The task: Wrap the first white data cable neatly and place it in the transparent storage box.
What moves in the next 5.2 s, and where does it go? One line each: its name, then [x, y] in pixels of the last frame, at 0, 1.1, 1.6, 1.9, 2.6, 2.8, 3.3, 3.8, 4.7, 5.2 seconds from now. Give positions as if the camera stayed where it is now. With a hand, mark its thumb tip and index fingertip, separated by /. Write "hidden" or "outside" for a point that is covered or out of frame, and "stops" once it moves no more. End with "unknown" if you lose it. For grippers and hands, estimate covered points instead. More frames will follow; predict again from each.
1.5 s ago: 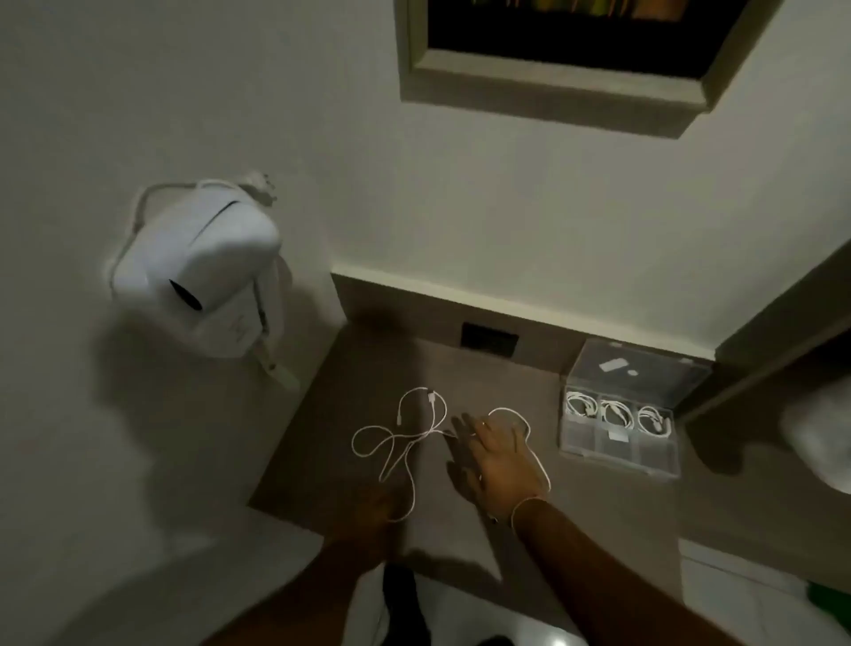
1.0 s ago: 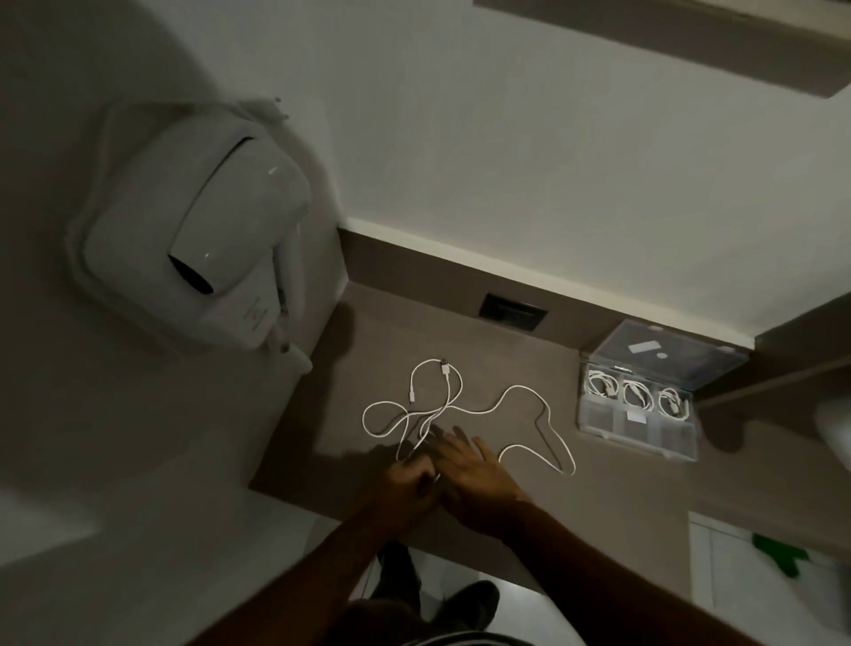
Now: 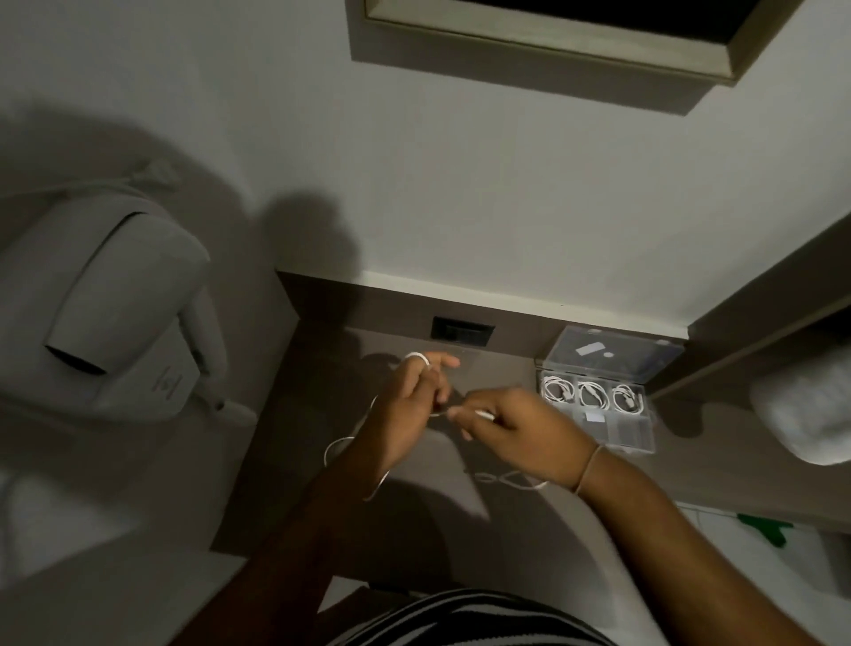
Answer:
white data cable: [459, 416] [480, 369] [518, 365] [486, 345] [524, 400] [508, 378] [470, 368] [516, 429] [578, 410] [568, 416]
left hand: [433, 365]/[458, 370] [507, 316]/[558, 336] [518, 337]/[532, 393] [523, 331]/[557, 381] [519, 335]/[534, 448] [503, 320]/[487, 408] [460, 334]/[443, 400] [516, 385]/[526, 433] [551, 416]/[554, 424] [547, 410]/[545, 408]
right hand: [449, 408]/[465, 438] [488, 327]/[492, 368] [528, 315]/[546, 353] [500, 329]/[505, 371] [546, 332]/[539, 335] [526, 351]/[512, 359] [507, 390]/[496, 363] [535, 430]/[526, 414] [584, 409]/[581, 408] [581, 420]/[578, 423]

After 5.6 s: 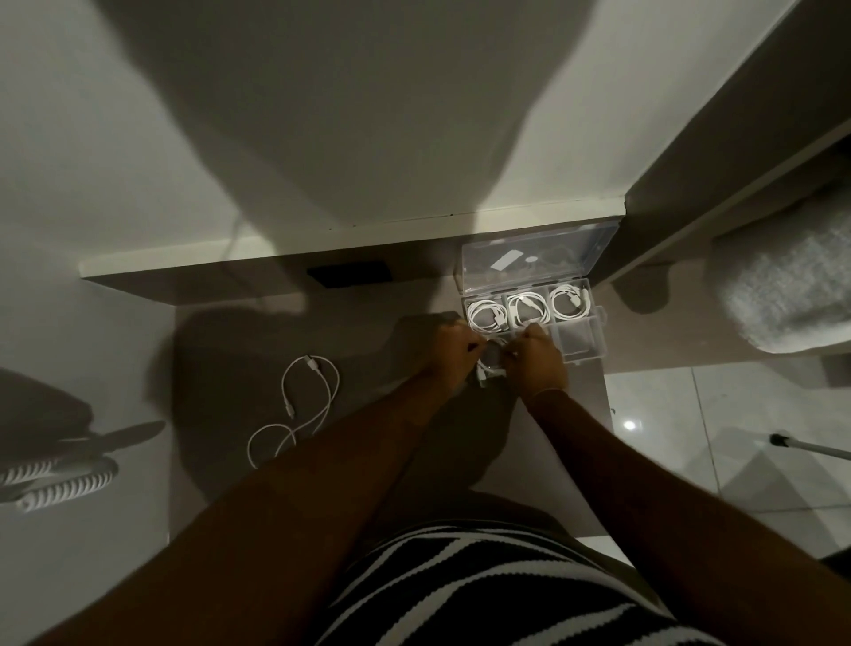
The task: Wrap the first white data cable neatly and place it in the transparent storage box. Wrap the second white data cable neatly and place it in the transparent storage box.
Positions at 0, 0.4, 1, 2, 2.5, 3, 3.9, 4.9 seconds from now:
white data cable: [296, 412] [296, 412] [296, 412] [296, 412] [296, 412] [296, 412] [335, 435] [340, 388]
left hand: [482, 341]/[482, 345] [480, 348]/[480, 354] [495, 368]/[490, 365] [494, 356]/[491, 358] [476, 359]/[484, 357] [328, 452]/[307, 440] [339, 502]/[334, 497] [275, 376]/[328, 321]
right hand: [508, 351]/[507, 350] [513, 355]/[510, 349] [511, 374]/[507, 366] [506, 353]/[520, 342] [513, 349]/[520, 339] [394, 393]/[398, 378] [346, 449]/[351, 444] [322, 368]/[321, 359]

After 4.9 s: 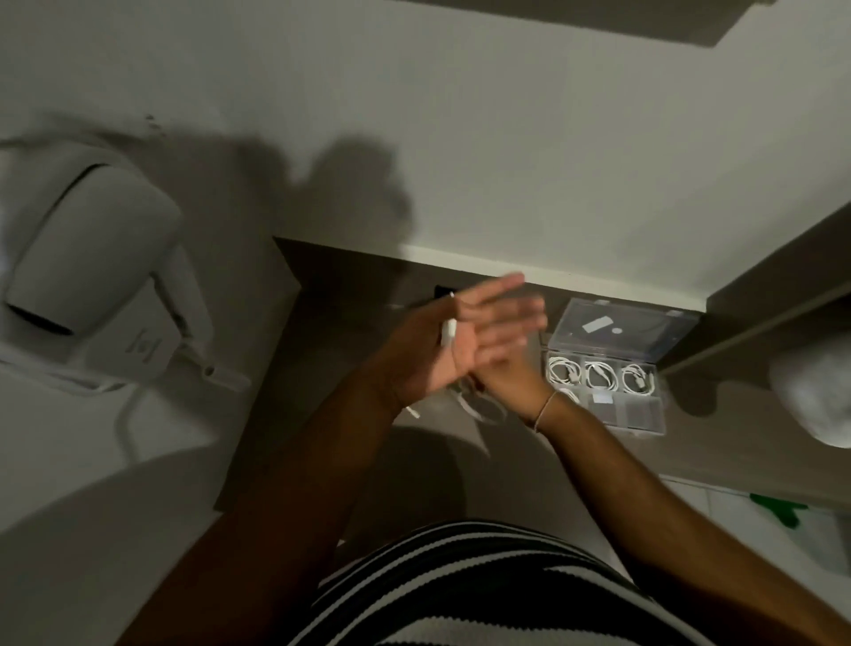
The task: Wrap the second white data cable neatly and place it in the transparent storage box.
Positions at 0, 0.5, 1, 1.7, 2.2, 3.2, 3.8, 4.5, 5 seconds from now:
white data cable: [459, 373] [504, 316] [457, 292] [444, 300] [486, 320] [498, 323] [489, 326] [546, 363] [623, 407]
left hand: [488, 313]/[529, 291] [520, 275]/[541, 348] [476, 254]/[501, 253] [450, 219]/[491, 220] [492, 260]/[508, 356] [517, 260]/[494, 344] [491, 262]/[467, 339] [516, 329]/[512, 369] [611, 399]/[605, 390]
right hand: [470, 343]/[464, 339] [509, 259]/[525, 295] [477, 317]/[495, 360] [448, 310]/[473, 363] [495, 257]/[520, 295] [512, 297]/[510, 292] [506, 310]/[492, 285] [564, 345]/[562, 326] [643, 396]/[644, 385]

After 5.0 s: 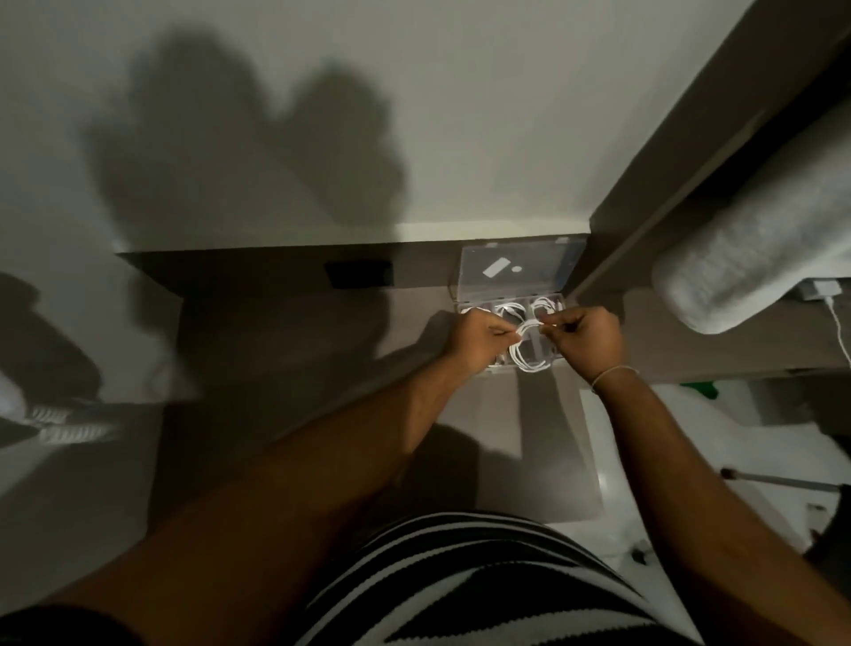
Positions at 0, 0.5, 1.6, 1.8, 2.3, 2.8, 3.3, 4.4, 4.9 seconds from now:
white data cable: [532, 345] [558, 325] [538, 343] [538, 344] [538, 348] [538, 353] stops
left hand: [514, 341]/[510, 334] [516, 338]/[512, 329] [505, 351]/[503, 351] [504, 355]/[503, 349] [504, 352]/[501, 346] [505, 356]/[503, 335] [501, 360]/[515, 342] [500, 371]/[508, 356] [491, 364]/[510, 338]
right hand: [544, 331]/[544, 320] [543, 328]/[538, 322] [524, 348]/[524, 349] [527, 356]/[531, 352] [528, 360]/[529, 355] [530, 363]/[530, 363] [530, 372]/[523, 365] [516, 400]/[515, 372] [525, 393]/[522, 368]

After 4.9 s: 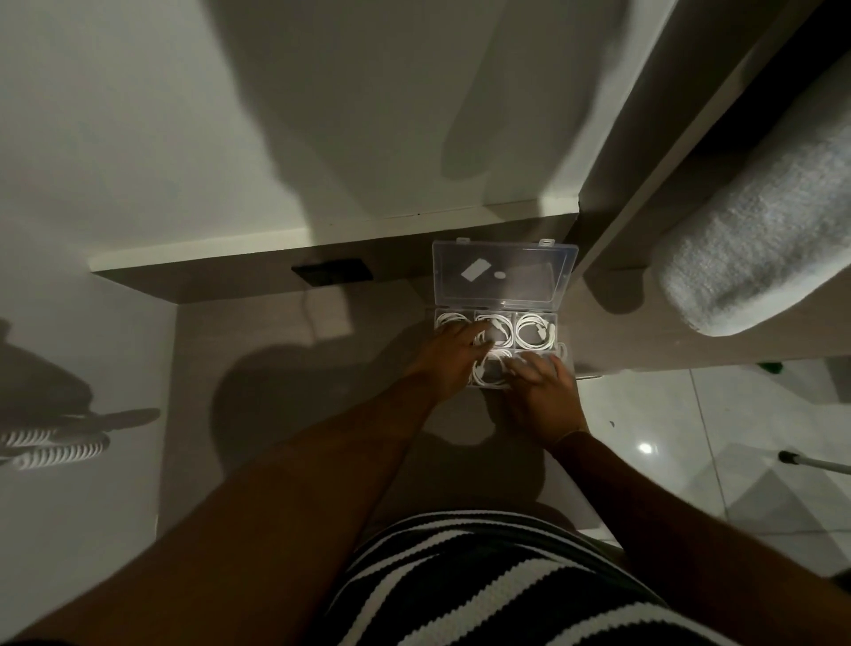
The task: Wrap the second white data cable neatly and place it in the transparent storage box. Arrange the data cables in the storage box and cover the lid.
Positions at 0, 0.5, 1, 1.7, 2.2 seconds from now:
left hand: [470, 363]/[493, 333] [467, 278]/[461, 220] [466, 299]/[468, 296] [464, 394]/[471, 357] [455, 372]/[467, 344]
right hand: [508, 395]/[506, 367] [511, 388]/[505, 353] [576, 330]/[585, 305] [535, 403]/[534, 364] [534, 384]/[536, 348]

